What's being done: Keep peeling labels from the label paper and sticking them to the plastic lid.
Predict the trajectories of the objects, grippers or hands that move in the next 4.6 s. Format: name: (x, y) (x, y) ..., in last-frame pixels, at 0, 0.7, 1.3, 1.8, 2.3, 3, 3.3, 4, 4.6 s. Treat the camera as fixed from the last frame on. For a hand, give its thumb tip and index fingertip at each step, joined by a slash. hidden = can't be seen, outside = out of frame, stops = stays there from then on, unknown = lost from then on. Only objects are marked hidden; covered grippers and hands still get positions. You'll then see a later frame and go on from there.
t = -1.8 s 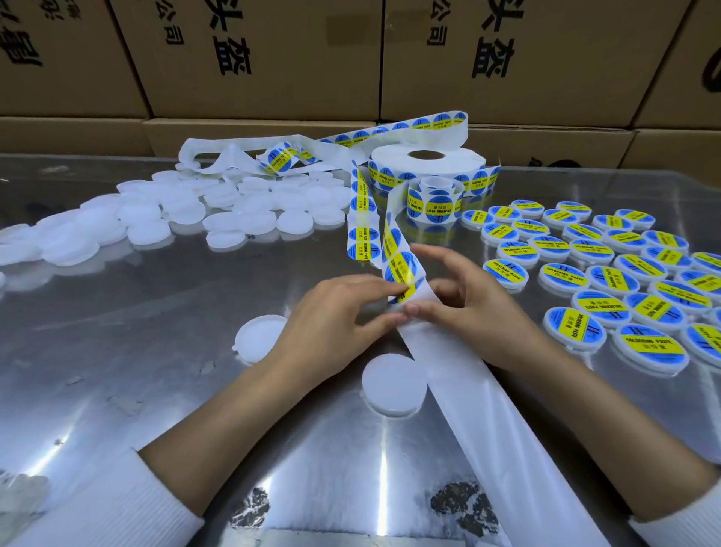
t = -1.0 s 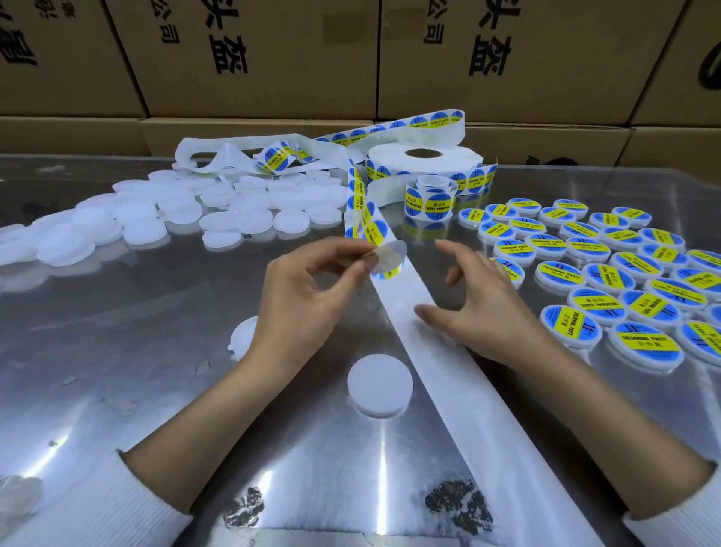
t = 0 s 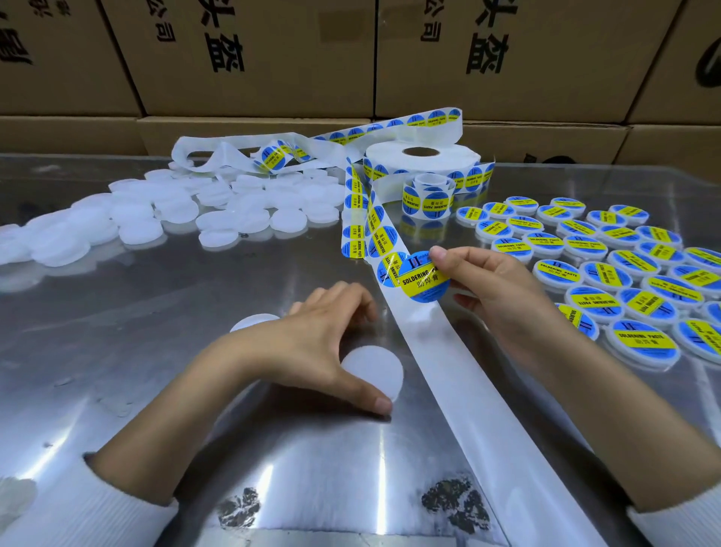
white round plastic lid: (373, 374) (392, 288) (399, 297) (399, 294) (402, 295) (417, 300) (418, 287) (451, 286) (470, 268)
white round plastic lid: (254, 324) (254, 324) (254, 324) (254, 324) (254, 324) (254, 324) (254, 324) (259, 321) (330, 314)
round blue and yellow label: (424, 276) (404, 281) (401, 295) (402, 292) (405, 293) (419, 299) (422, 283) (453, 283) (471, 266)
left hand: (385, 417)/(374, 334) (404, 319)/(392, 216) (409, 331)/(398, 223) (418, 323)/(379, 204) (418, 323)/(385, 210) (440, 327)/(432, 255) (412, 294)/(425, 263) (378, 316)/(349, 270) (359, 310)/(333, 288)
right hand: (428, 251)/(421, 269) (421, 266)/(401, 272) (412, 279)/(402, 285) (403, 280)/(411, 280) (400, 287)/(415, 212) (429, 238)/(394, 288) (421, 253)/(406, 294) (459, 262)/(465, 257) (449, 273)/(467, 264)

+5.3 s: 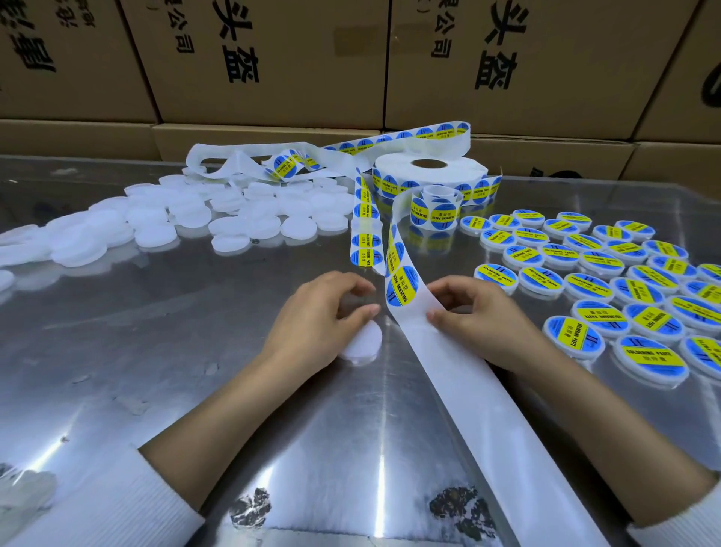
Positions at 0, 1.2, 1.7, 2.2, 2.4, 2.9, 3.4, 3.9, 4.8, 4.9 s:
white round plastic lid: (360, 341) (360, 343) (360, 343) (358, 327) (376, 305) (409, 297) (411, 299) (409, 293) (422, 305) (425, 308)
round blue and yellow label: (402, 286) (409, 287) (417, 323) (427, 282) (426, 283) (412, 291) (413, 296) (410, 291) (424, 304) (426, 307)
left hand: (379, 303)/(378, 289) (400, 283)/(386, 252) (410, 316)/(397, 256) (380, 353)/(349, 314) (393, 329)/(375, 282) (420, 328)/(404, 264) (428, 329)/(406, 267) (434, 321)/(404, 263) (447, 333)/(416, 266) (448, 336)/(428, 259)
right hand: (427, 313)/(414, 301) (422, 284)/(420, 265) (413, 308)/(405, 326) (434, 269)/(428, 275) (433, 272)/(429, 277) (419, 280)/(415, 288) (415, 282)/(417, 290) (404, 284)/(413, 278) (434, 250)/(414, 321) (441, 250)/(416, 323)

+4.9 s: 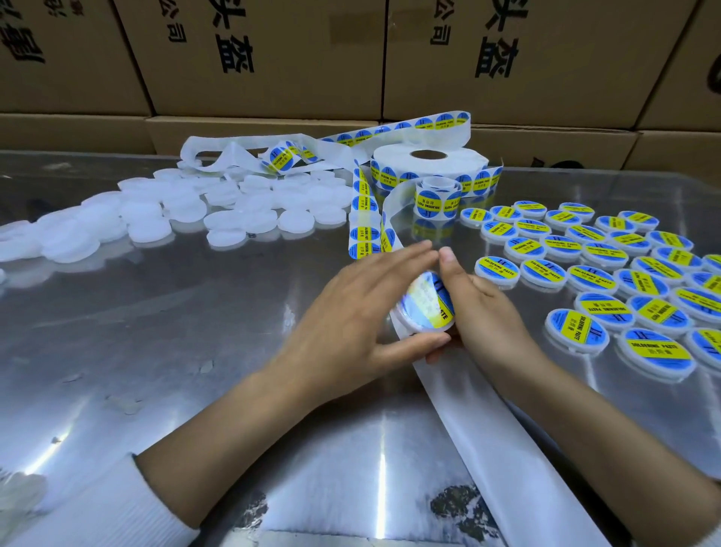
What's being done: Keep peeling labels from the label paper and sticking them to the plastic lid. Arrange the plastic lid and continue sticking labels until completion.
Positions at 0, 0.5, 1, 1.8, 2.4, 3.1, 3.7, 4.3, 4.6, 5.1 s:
white round plastic lid: (425, 302) (429, 281) (473, 293) (456, 299) (450, 298) (440, 292) (453, 285) stops
round blue and yellow label: (426, 301) (427, 273) (475, 293) (459, 301) (456, 300) (449, 296) (455, 290) stops
round blue and yellow label: hidden hidden (394, 269) (394, 269) (394, 269) (394, 269) (394, 269) (415, 285) (411, 297) (399, 303)
long strip of label paper: (448, 372) (448, 372) (448, 372) (448, 372) (448, 372) (448, 372) (448, 372) (434, 322) (434, 327) (427, 325)
left hand: (448, 331)/(428, 252) (419, 305)/(443, 290) (311, 293)/(290, 238) (123, 250)/(89, 233) (106, 209)/(74, 192) (185, 174)/(205, 217) (293, 222)/(296, 220) (385, 306)/(380, 266) (411, 310)/(419, 294) (407, 301)/(414, 298)
right hand: (441, 242)/(416, 318) (443, 242)/(402, 290) (476, 266)/(492, 302) (449, 288)/(465, 293) (445, 290)/(461, 290) (437, 285)/(454, 288) (440, 269)/(442, 288) (443, 318)/(413, 297) (420, 310)/(411, 303) (422, 313)/(408, 309)

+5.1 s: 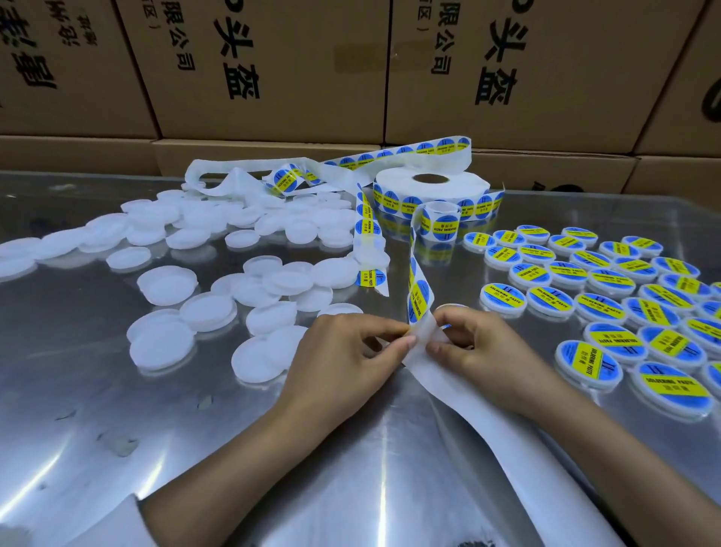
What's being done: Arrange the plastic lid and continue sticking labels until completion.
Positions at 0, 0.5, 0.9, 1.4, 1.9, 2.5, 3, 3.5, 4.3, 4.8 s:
white round plastic lid: (341, 311) (341, 311) (341, 311) (347, 324) (380, 305) (422, 330) (423, 331) (420, 322) (414, 352) (432, 330)
round blue and yellow label: (406, 335) (371, 264) (411, 331) (432, 309) (440, 296) (424, 320) (423, 322) (420, 313) (411, 344) (426, 321)
long strip of label paper: (439, 370) (461, 381) stops
left hand: (414, 335)/(421, 332) (355, 270)/(361, 275) (415, 332)/(404, 294) (370, 331)/(354, 311) (353, 274)/(360, 295) (392, 297)/(417, 302) (394, 297)/(421, 304) (390, 295)/(422, 293) (416, 309)/(415, 324) (423, 329)/(438, 300)
right hand: (429, 345)/(415, 341) (435, 314)/(434, 300) (418, 322)/(391, 351) (449, 292)/(432, 294) (463, 285)/(439, 284) (435, 305)/(420, 316) (423, 304)/(416, 312) (413, 308)/(435, 243) (425, 292)/(428, 360) (438, 280)/(452, 344)

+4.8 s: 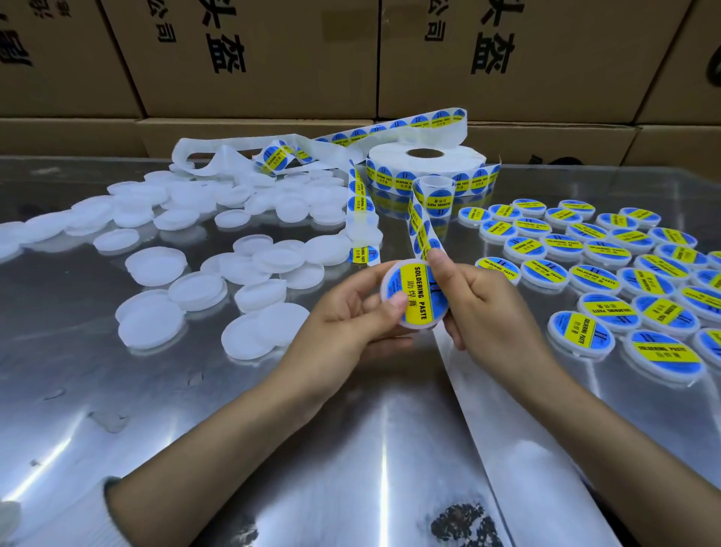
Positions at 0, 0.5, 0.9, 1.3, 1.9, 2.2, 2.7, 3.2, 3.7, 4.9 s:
white round plastic lid: (415, 294) (498, 306) (493, 298) hidden hidden hidden hidden hidden hidden hidden
white round plastic lid: (283, 324) (297, 323) (310, 323) (339, 320) (339, 320) (339, 320) (339, 320) (339, 320) (339, 320) (397, 296)
round blue and yellow label: (416, 293) (498, 305) (493, 297) hidden hidden hidden hidden hidden hidden hidden
round blue and yellow label: hidden (433, 283) (433, 283) (433, 283) (401, 309) (391, 307) (422, 325) (422, 333) (423, 312) (423, 273)
long strip of label paper: (465, 367) (465, 367) (465, 367) (465, 367) (435, 358) (447, 348) (464, 360) stops
left hand: (410, 299)/(426, 271) (380, 317)/(341, 265) (410, 348)/(410, 296) (427, 367)/(436, 307) (408, 316)/(415, 305) (383, 291)/(396, 290) (416, 320)/(404, 248) (416, 320)/(397, 249) (411, 316)/(401, 265) (420, 330)/(399, 221)
right hand: (427, 250)/(441, 315) (515, 273)/(523, 295) (464, 284)/(470, 301) (445, 257)/(448, 288) (408, 326)/(398, 324) (436, 318)/(419, 313) (424, 246)/(409, 314) (417, 298)/(419, 325) (427, 289)/(424, 304) (448, 259)/(420, 261)

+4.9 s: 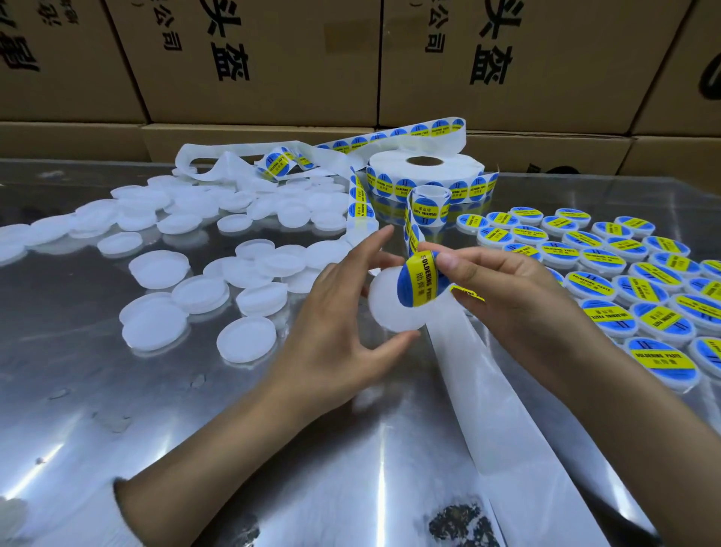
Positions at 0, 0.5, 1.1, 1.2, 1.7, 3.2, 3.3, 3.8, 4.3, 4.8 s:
white round plastic lid: (398, 300) (408, 304) (408, 304) (408, 303) (415, 305) (491, 324) (495, 321) (522, 324) hidden hidden
white round plastic lid: (246, 339) (246, 339) (246, 339) (246, 339) (246, 339) (232, 342) (235, 339) (272, 326) (351, 297) (359, 293)
round blue and yellow label: (422, 279) (415, 300) (412, 302) (411, 301) (418, 303) (491, 322) (495, 319) (523, 319) hidden hidden
long strip of label paper: (461, 359) (461, 359) (461, 359) (461, 359) (461, 359) (461, 359) (461, 359) (461, 359) (461, 359) (436, 363)
left hand: (420, 334)/(400, 228) (429, 339)/(402, 233) (437, 339)/(399, 227) (440, 335)/(392, 224) (447, 343)/(399, 229) (359, 322)/(317, 279) (359, 323)/(320, 280) (377, 329)/(356, 278) (369, 322)/(367, 279) (354, 297)/(341, 307)
right hand: (447, 265)/(420, 266) (424, 283)/(408, 289) (422, 283)/(410, 284) (418, 282)/(411, 282) (405, 302)/(402, 247) (481, 298)/(491, 322) (487, 293)/(494, 317) (510, 265)/(500, 275) (458, 280)/(458, 294) (408, 313)/(409, 322)

